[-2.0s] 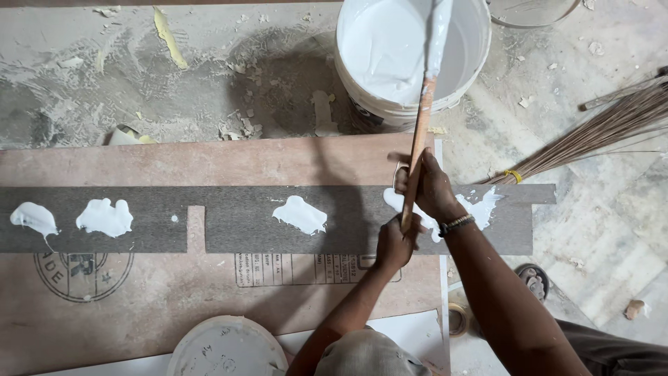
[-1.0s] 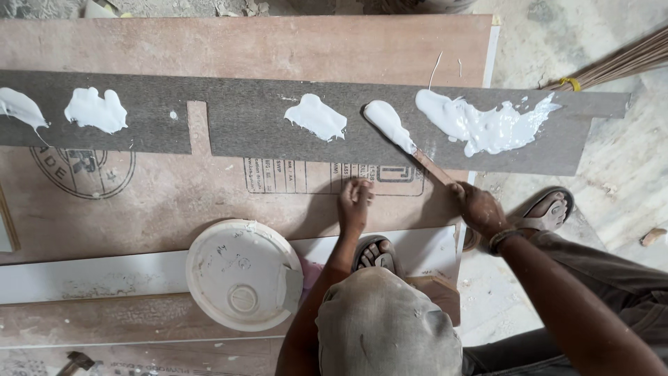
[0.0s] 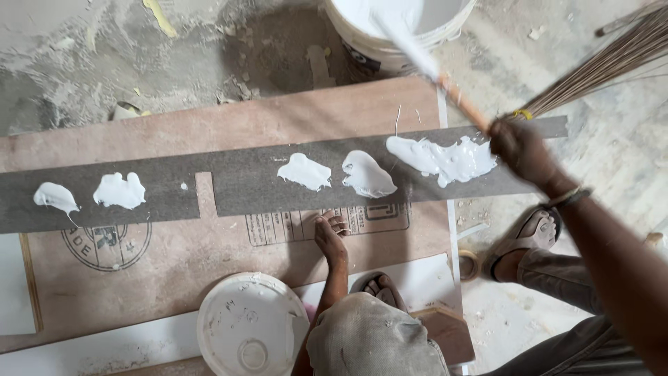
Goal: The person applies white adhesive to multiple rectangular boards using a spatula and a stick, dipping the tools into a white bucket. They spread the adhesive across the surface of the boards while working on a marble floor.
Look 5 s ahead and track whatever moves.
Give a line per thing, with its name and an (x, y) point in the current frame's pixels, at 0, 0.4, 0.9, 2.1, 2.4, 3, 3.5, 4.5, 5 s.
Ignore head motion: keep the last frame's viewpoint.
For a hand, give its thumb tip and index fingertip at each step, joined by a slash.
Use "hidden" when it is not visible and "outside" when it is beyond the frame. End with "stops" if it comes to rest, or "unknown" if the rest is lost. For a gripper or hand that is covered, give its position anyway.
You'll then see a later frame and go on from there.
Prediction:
wooden glue stick: (462, 104) (485, 2) (465, 44) (554, 155) (569, 163) (634, 143) outside outside outside
left hand: (315, 214)/(331, 208) (352, 196)/(360, 195) (538, 153)/(499, 130) (483, 208)/(496, 191) (481, 220)/(497, 187) (490, 238)/(496, 199) (499, 199)/(501, 184) outside outside
right hand: (493, 128)/(489, 144) (481, 4)/outside (489, 54)/(464, 69) (601, 163)/(593, 153) (616, 165)/(606, 154) outside outside outside outside

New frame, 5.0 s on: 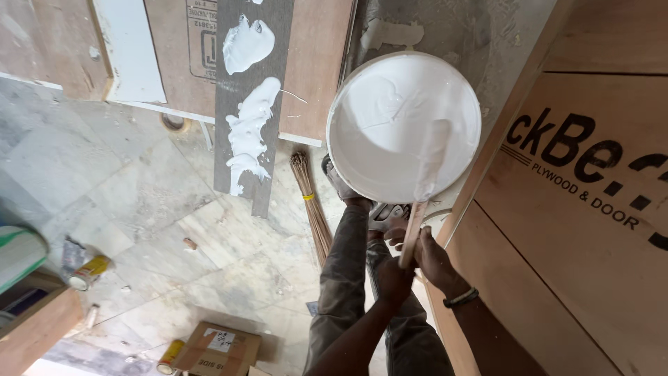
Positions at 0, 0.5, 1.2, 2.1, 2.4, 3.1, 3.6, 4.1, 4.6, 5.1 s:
wooden glue stick: (419, 209) (452, 196) outside outside outside outside (509, 168) (442, 191) (433, 205) (417, 220)
left hand: (419, 262)/(413, 264) (436, 244)/(423, 247) (310, 152)/(320, 149) (289, 151)/(299, 150) (290, 124)/(302, 126) (293, 127)/(304, 126) (306, 141)/(316, 143) (408, 239)/(408, 233) (435, 286)/(422, 257) (421, 285)/(412, 287)
right hand: (430, 225)/(398, 236) (449, 211)/(412, 217) outside outside outside outside (552, 176)/(567, 185) (456, 216)/(467, 212) (447, 226)/(427, 237) (421, 248)/(386, 255)

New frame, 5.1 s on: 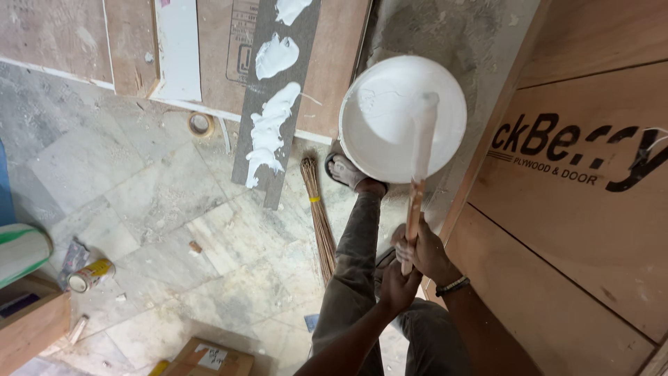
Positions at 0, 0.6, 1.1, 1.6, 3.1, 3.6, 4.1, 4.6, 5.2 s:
wooden glue stick: (416, 201) (417, 208) (435, 75) outside outside outside (454, 68) (456, 121) (440, 133)
left hand: (422, 265)/(413, 271) (408, 246)/(400, 234) (431, 147)/(429, 147) (398, 19)/(384, 13) outside (338, 105)/(333, 115) (312, 209)/(311, 211) (311, 239)/(309, 238) (296, 291)/(293, 288)
right hand: (421, 217)/(389, 228) (426, 203)/(395, 222) (430, 88)/(401, 113) outside outside outside (455, 75)/(475, 62) (471, 135)/(494, 148) (439, 155)/(456, 163)

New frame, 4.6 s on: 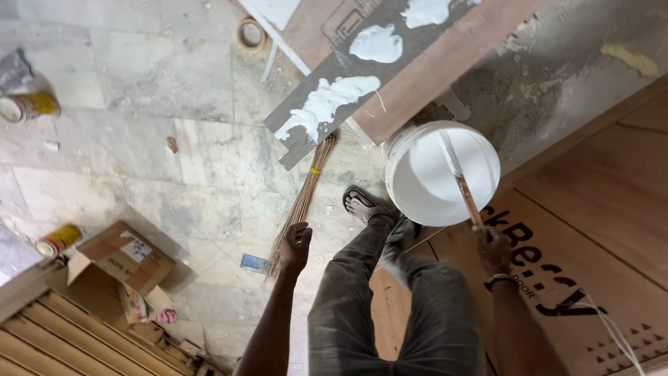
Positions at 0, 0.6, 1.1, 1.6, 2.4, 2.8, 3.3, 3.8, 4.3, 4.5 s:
wooden glue stick: (470, 205) (449, 209) (441, 252) outside outside outside (393, 108) (431, 259) (441, 248) (440, 237)
round white bucket lid: outside outside outside outside outside outside (298, 22) (426, 201) (432, 188) (430, 183)
flat grey scraper: outside outside outside outside outside outside (240, 77) (382, 200) (383, 188) (383, 188)
left hand: (311, 227)/(306, 222) (268, 255)/(264, 249) (213, 185)/(210, 178) (273, 122)/(275, 121) outside outside outside (367, 110)/(371, 100) (409, 137)/(427, 115) (408, 132)/(426, 114)
right hand: (474, 224)/(481, 240) (439, 216)/(445, 228) (409, 238)/(410, 247) outside/(393, 15) outside (278, 1)/(274, 5) (287, 104)/(289, 105) (391, 236)/(390, 244) (390, 215)/(387, 220) (387, 214)/(387, 221)

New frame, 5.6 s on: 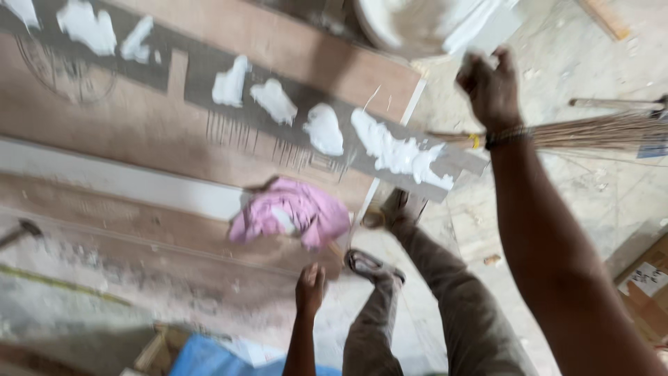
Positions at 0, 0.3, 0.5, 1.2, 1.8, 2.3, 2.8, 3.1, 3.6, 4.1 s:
flat grey scraper: (486, 29) (480, 165) (469, 190) (481, 207) (432, 215) (411, 177) (424, 182) (431, 221) (457, 184) (423, 154)
long grey notched laminate strip: (214, 78) (214, 78) (214, 78) (214, 78) (355, 144) (280, 102) (287, 103) (283, 108) (289, 112) (362, 155)
left hand: (326, 259)/(317, 255) (307, 229)/(299, 221) (323, 169)/(312, 156) (455, 142)/(458, 123) (432, 137)/(422, 126) (426, 136)/(422, 130) (427, 137)/(421, 134) (426, 134)/(420, 133) (370, 165)/(376, 175) (388, 188)/(418, 174)
right hand: (472, 60)/(469, 69) (479, 173)/(472, 159) (460, 200)/(462, 181) (477, 215)/(488, 205) (425, 225)/(432, 217) (406, 188)/(405, 167) (421, 192)/(416, 172) (426, 230)/(419, 211) (460, 190)/(454, 175) (437, 152)/(420, 152)

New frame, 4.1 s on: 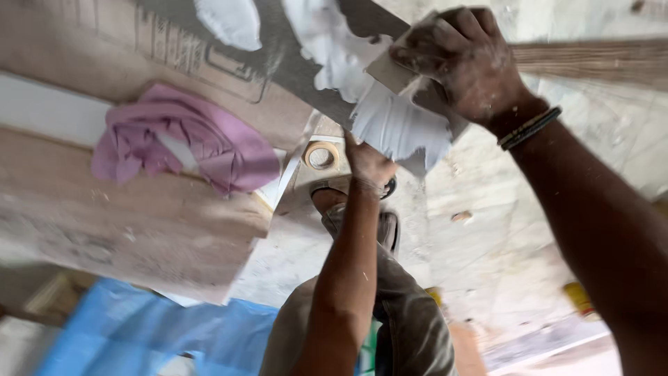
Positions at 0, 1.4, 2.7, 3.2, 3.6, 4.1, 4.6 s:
flat grey scraper: (402, 61) (608, 133) (370, 58) (329, 13) (438, 137) (519, 170) (404, 40)
long grey notched laminate strip: (297, 52) (369, 88) (348, 18) (369, 30) (374, 7) outside (325, 15)
left hand: (342, 117)/(390, 98) (389, 157)/(406, 108) (422, 112)/(436, 67) (434, 100)/(461, 51) (435, 108)/(452, 71) (445, 94)/(462, 70) (359, 126)/(422, 99)
right hand: (426, 62)/(399, 58) outside/(574, 121) (395, 85)/(359, 82) (359, 32)/(325, 28) (463, 156)/(418, 149) (554, 206)/(491, 183) (408, 49)/(394, 34)

